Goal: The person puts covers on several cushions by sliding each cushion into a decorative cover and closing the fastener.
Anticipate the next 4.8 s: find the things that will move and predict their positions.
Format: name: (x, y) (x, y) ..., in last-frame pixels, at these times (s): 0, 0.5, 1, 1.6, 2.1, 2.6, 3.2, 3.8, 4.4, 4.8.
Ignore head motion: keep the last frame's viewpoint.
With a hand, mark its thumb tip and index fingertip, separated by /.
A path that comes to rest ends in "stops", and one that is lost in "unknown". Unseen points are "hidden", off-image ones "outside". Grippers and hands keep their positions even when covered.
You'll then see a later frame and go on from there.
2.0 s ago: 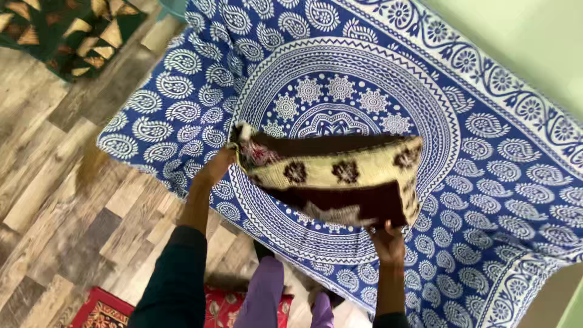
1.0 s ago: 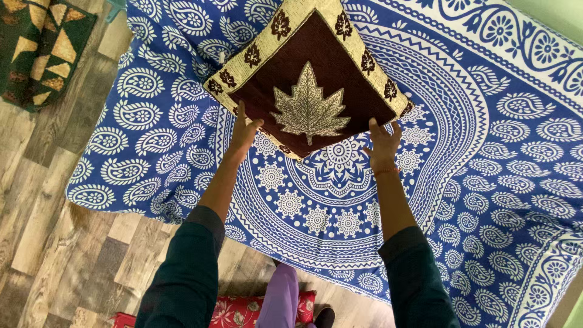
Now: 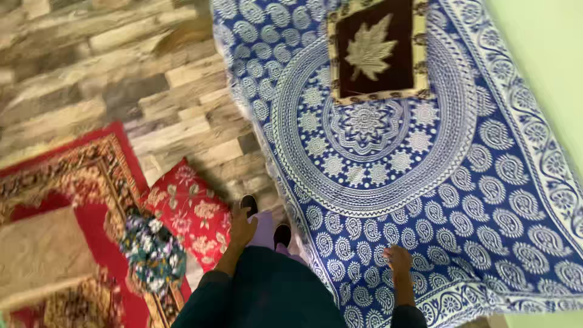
left hand: (257, 215)/(247, 203) (187, 319)/(181, 322) outside outside outside outside outside outside outside outside
right hand: (372, 237)/(373, 239) (264, 249)/(265, 252) (219, 280)/(220, 283) outside outside outside outside outside outside outside

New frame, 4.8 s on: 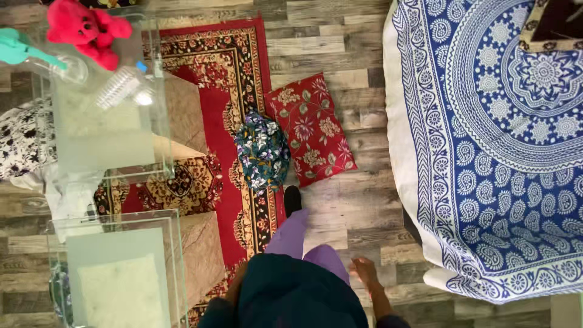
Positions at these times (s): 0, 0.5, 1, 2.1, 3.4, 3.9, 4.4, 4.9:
red floral pillow: (312, 129) (312, 129) (305, 131) (359, 176) (387, 168) (412, 163) (428, 135) (412, 148)
left hand: (257, 245)/(255, 251) (289, 133)/(288, 135) (305, 162)/(297, 160) (339, 164)/(333, 152) (294, 161)/(278, 130) (281, 159)/(269, 144) (303, 177)/(294, 160) (366, 103)/(361, 57)
right hand: (351, 251)/(349, 251) (351, 151)/(348, 150) (335, 169)/(332, 172) (372, 169)/(378, 163) (421, 197)/(459, 143) (466, 176)/(493, 135) (485, 123)/(486, 117) (446, 168)/(504, 95)

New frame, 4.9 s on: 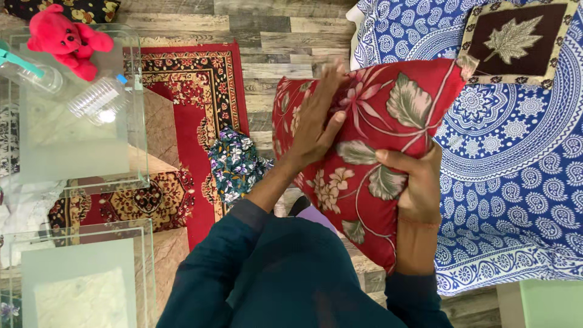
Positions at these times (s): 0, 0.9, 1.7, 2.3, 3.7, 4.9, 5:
red floral pillow: (364, 150) (360, 155) (332, 187) (278, 187) (289, 123) (303, 124) (306, 131)
left hand: (327, 114)/(323, 79) (281, 169)/(281, 154) (345, 89)/(355, 96) (265, 117)/(282, 117) (208, 137)/(223, 129) (261, 159)/(269, 150) (268, 164)/(272, 154)
right hand: (382, 156)/(417, 107) (372, 154)/(393, 116) (325, 166)/(339, 154) (337, 154)/(335, 124) (394, 94)/(373, 83) (362, 58)/(372, 21) (340, 57)/(350, 30)

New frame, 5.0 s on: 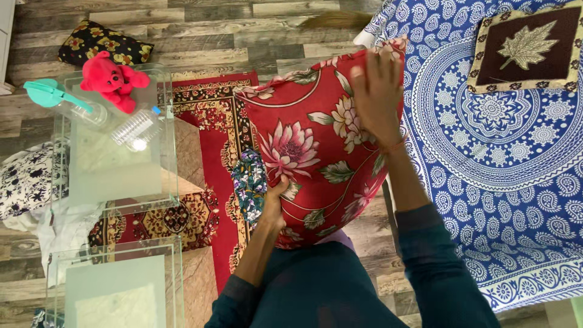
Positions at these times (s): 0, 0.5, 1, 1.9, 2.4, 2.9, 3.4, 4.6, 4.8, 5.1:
red floral pillow: (319, 146) (320, 149) (328, 159) (341, 163) (319, 110) (387, 147) (466, 248) (517, 278) stops
left hand: (285, 179)/(289, 170) (287, 176)/(288, 166) (297, 195)/(294, 179) (303, 176)/(300, 163) (286, 145)/(290, 132) (323, 154)/(335, 155) (428, 203)/(426, 204) (458, 243)/(459, 252) (457, 254)/(448, 255) (564, 260)/(561, 249)
right hand: (346, 79)/(354, 55) (371, 113)/(381, 95) (387, 105)/(394, 87) (394, 155)/(408, 137) (379, 172)/(376, 164) (456, 231)/(447, 216) outside/(527, 327) outside outside (553, 268)/(564, 264)

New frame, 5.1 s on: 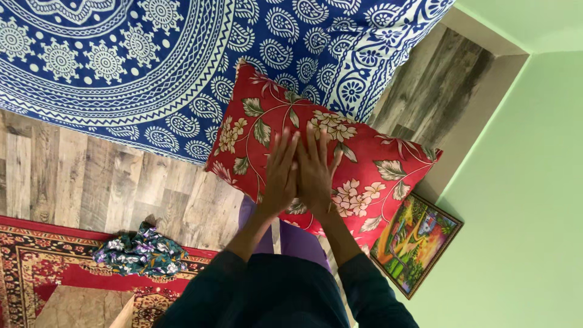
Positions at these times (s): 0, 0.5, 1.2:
left hand: (294, 163)/(288, 137) (298, 129)/(288, 108) (293, 167)/(283, 147)
right hand: (306, 159)/(313, 134) (361, 150)/(376, 133) (353, 169)/(365, 153)

